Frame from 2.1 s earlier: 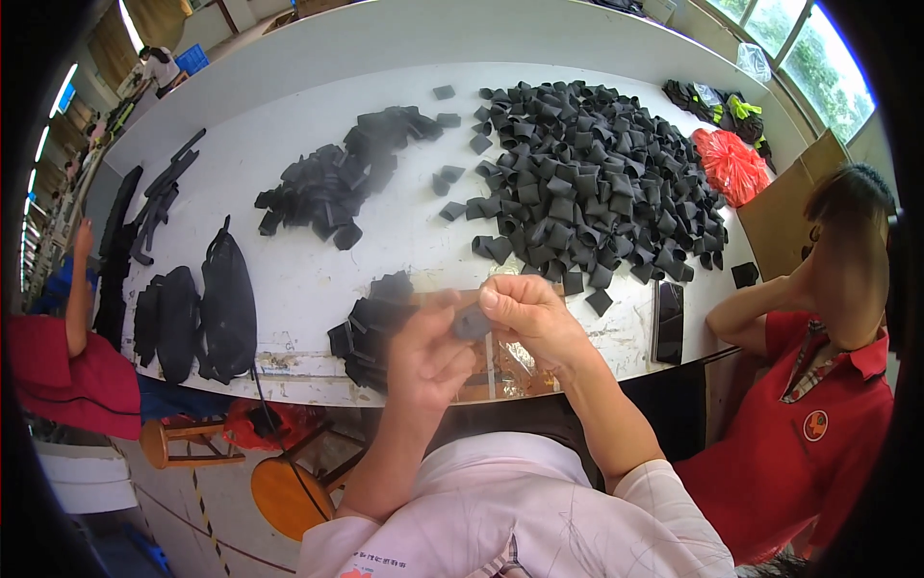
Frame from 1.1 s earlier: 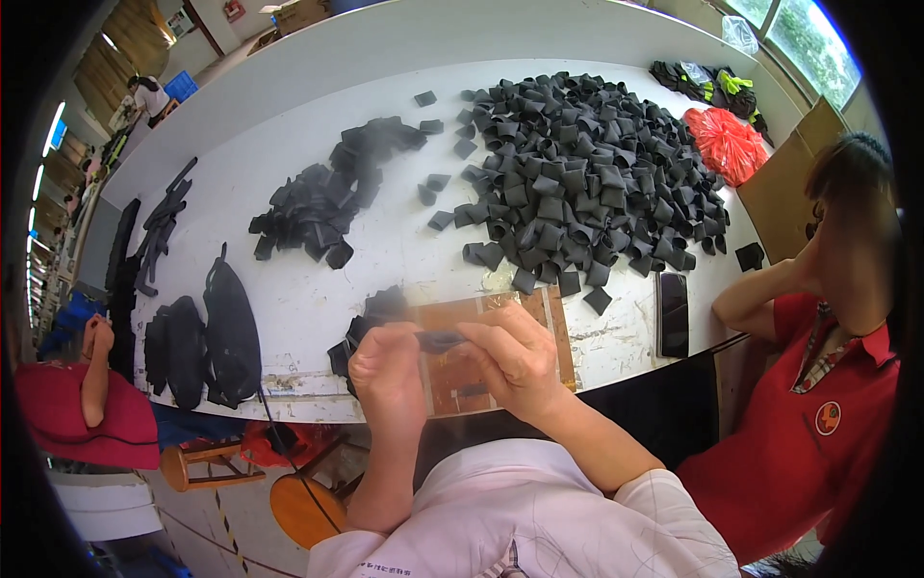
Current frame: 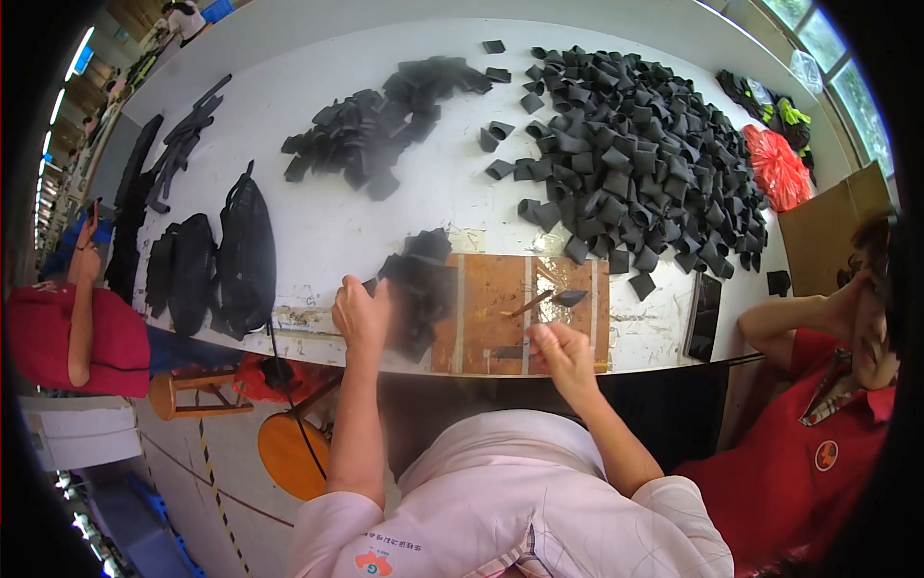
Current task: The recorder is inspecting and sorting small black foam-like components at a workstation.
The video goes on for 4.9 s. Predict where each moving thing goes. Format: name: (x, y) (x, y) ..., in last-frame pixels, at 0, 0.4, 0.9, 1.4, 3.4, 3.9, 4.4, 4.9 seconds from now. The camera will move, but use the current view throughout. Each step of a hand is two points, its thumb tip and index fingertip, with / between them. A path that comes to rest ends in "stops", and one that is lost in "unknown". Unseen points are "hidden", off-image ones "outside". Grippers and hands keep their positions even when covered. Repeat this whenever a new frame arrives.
black foam sleeve: (370, 288) (331, 280) (492, 364) (490, 336) (524, 302) stops
left hand: (382, 282)/(357, 284) (329, 283)/(324, 287) (473, 358)/(473, 350) (468, 346)/(461, 346) (490, 295)/(497, 281) (516, 294)/(520, 265) (487, 298)/(486, 286) (508, 302)/(514, 284)
right hand: (540, 327)/(531, 343) (495, 348)/(500, 354) (489, 349)/(484, 341) (492, 359)/(511, 339) (542, 282)/(541, 311) (543, 300)/(556, 277) (523, 320)/(543, 287) (539, 306)/(543, 296)

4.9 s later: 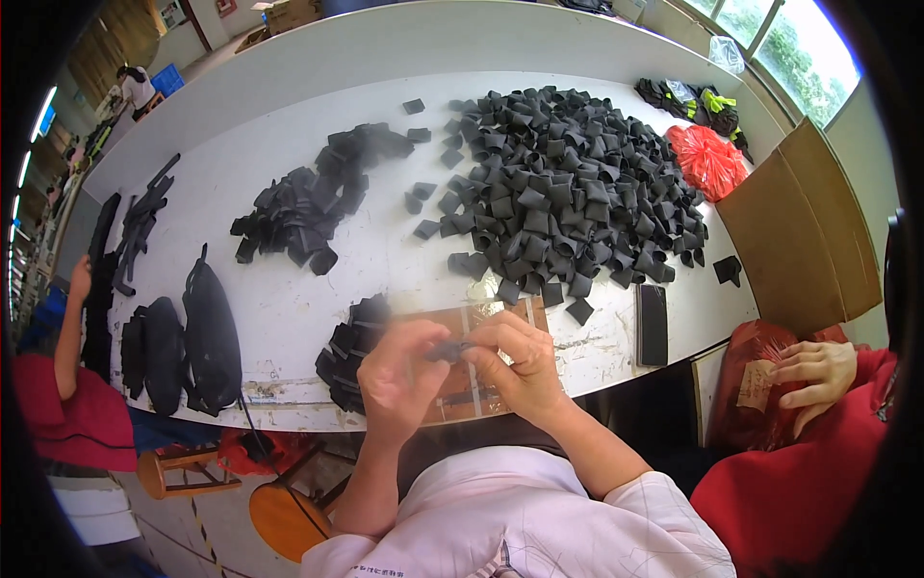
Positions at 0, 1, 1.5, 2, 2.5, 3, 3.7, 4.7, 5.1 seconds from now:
black foam sleeve: (450, 350) (437, 348) (457, 341) (551, 228) hidden hidden hidden hidden hidden
black foam sleeve: hidden hidden hidden hidden hidden (408, 366) (456, 389) (469, 346) (432, 343)
left hand: (436, 355)/(437, 339) (440, 345)/(429, 343) (450, 346)/(450, 337) (363, 340)/(361, 324) (349, 355)/(349, 346) (395, 381)/(393, 375) (443, 384)/(434, 364) (454, 350)/(453, 325) (400, 341)/(407, 340)
right hand: (466, 354)/(467, 344) (449, 357)/(453, 347) (463, 354)/(464, 340) (546, 248)/(532, 257) (530, 343)/(519, 356) (439, 408)/(439, 399) (469, 378)/(471, 387) (466, 361)/(475, 330) (461, 355)/(465, 338)

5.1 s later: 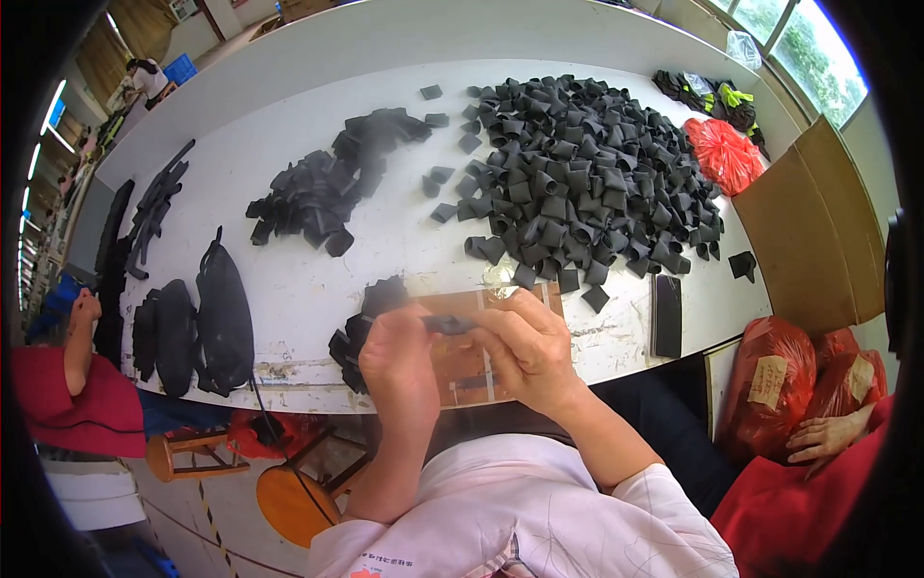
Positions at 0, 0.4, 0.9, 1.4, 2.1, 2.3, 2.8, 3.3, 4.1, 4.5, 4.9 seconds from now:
black foam sleeve: (449, 324) (477, 326) (478, 326) hidden hidden hidden hidden hidden hidden hidden hidden
black foam sleeve: hidden hidden hidden hidden (493, 377) (501, 376) (478, 361) (475, 355) (479, 375) (472, 382) (481, 417)
left hand: (416, 321)/(423, 320) (464, 328)/(463, 314) (476, 336)/(473, 331) (375, 313)/(365, 317) (466, 373)/(470, 366) (480, 377)/(485, 370) (478, 369)/(471, 369) (464, 357)/(463, 357) (465, 367)/(468, 365) (458, 380)/(456, 374) (461, 414)/(468, 391)
right hand: (478, 336)/(482, 319) (488, 338)/(488, 324) (492, 326)/(495, 320) (563, 273)/(540, 290) (493, 359)/(486, 365) (503, 357)/(498, 362) (482, 378)/(492, 356) (486, 367)/(489, 356) (484, 365)/(483, 382) (478, 377)/(483, 393) (489, 396)/(490, 408)

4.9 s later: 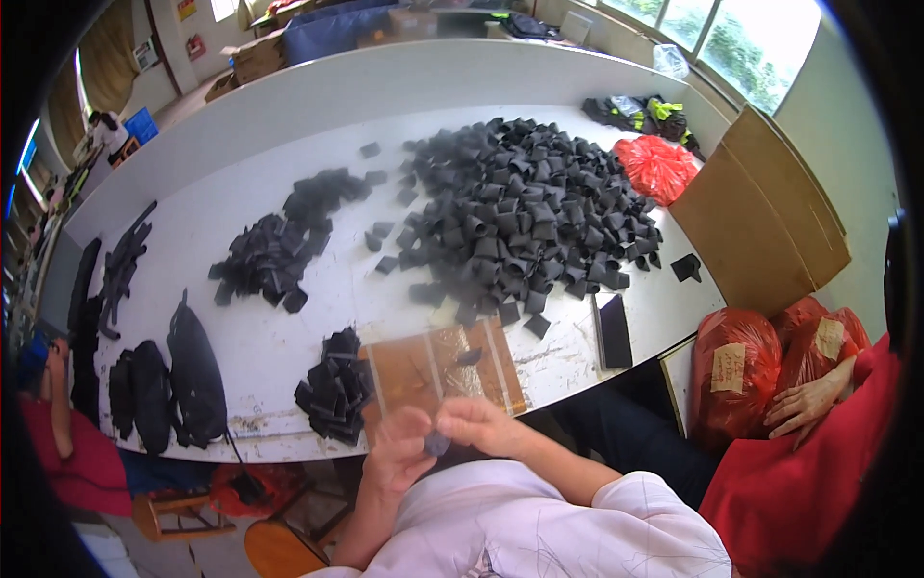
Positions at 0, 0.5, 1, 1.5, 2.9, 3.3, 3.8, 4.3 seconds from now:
black foam sleeve: (436, 442) (411, 362) (414, 374) (408, 368) (399, 357) (402, 358) (400, 355) (411, 359)
left hand: (417, 441)/(421, 420) (382, 348)/(389, 336) (388, 368)/(395, 355) (398, 353)/(400, 350) (385, 358)/(395, 351) (399, 357)/(398, 352) stops
right hand: (440, 422)/(444, 434) (415, 339)/(426, 363) (414, 346)/(427, 372) (407, 340)/(417, 367) (414, 369)/(416, 356) (408, 366)/(418, 361) (424, 323)/(432, 303) (408, 374)/(426, 365)

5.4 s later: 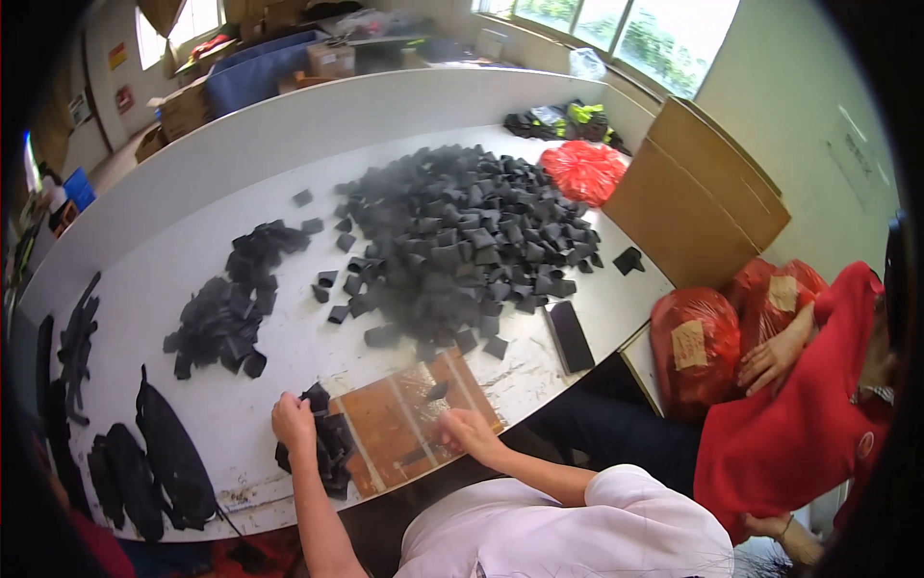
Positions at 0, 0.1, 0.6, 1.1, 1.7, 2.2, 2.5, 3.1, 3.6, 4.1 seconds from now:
black foam sleeve: hidden hidden hidden hidden hidden hidden (292, 383) (263, 382) (410, 474) (435, 438)
left hand: (306, 403)/(296, 408) (302, 399)/(295, 405) (292, 393)/(286, 389) (301, 394)/(296, 399) (293, 393)/(288, 391) (298, 390)/(295, 388) (285, 388)/(284, 390) (252, 387)/(253, 389) (393, 454)/(393, 453) (398, 439)/(408, 432)
right hand: (442, 413)/(437, 432) (436, 417)/(434, 436) (434, 423)/(432, 442) (433, 427)/(433, 447) (436, 437)/(434, 459) (439, 431)/(437, 453) (438, 432)/(437, 453) (437, 431)/(436, 452) (414, 463)/(411, 470) (435, 425)/(433, 431)

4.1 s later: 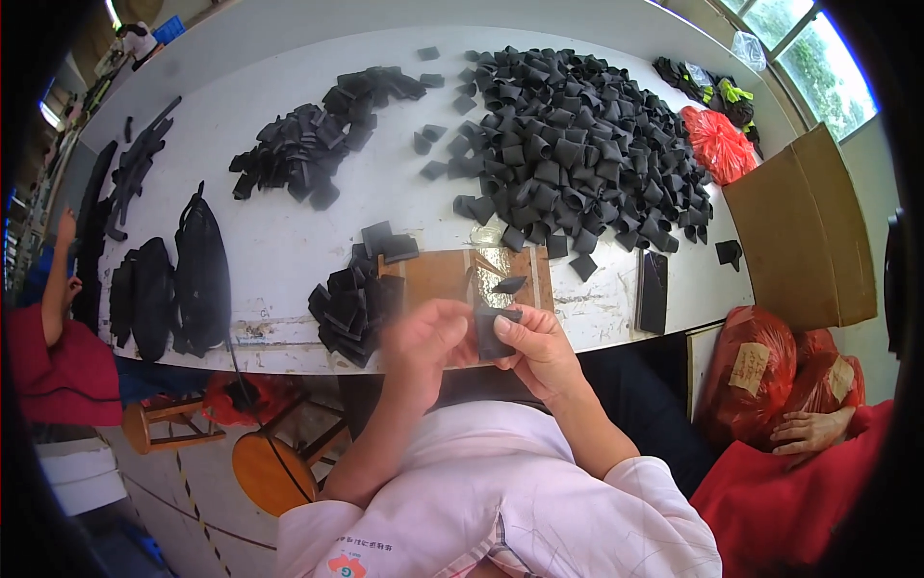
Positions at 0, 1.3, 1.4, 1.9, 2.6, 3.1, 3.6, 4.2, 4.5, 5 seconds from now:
black foam sleeve: (495, 332) (473, 337) (474, 334) (471, 340) (469, 326) (459, 322) (467, 324) (462, 306) (461, 323) (459, 311)
left hand: (456, 318)/(468, 314) (472, 337)/(469, 337) (471, 337)/(468, 338) (464, 333)/(463, 336) (462, 331)/(457, 333) (454, 319)/(454, 324) (460, 330)/(456, 327) (448, 317)/(454, 323) (455, 322)/(452, 328) (452, 324)/(448, 329)
right hand: (501, 317)/(497, 323) (473, 352)/(480, 333) (475, 348)/(481, 332) (478, 336)/(484, 335) (466, 345)/(483, 335) (464, 333)/(467, 320) (472, 333)/(474, 330) (484, 312)/(477, 315) (469, 332)/(468, 321) (467, 325)/(467, 314)

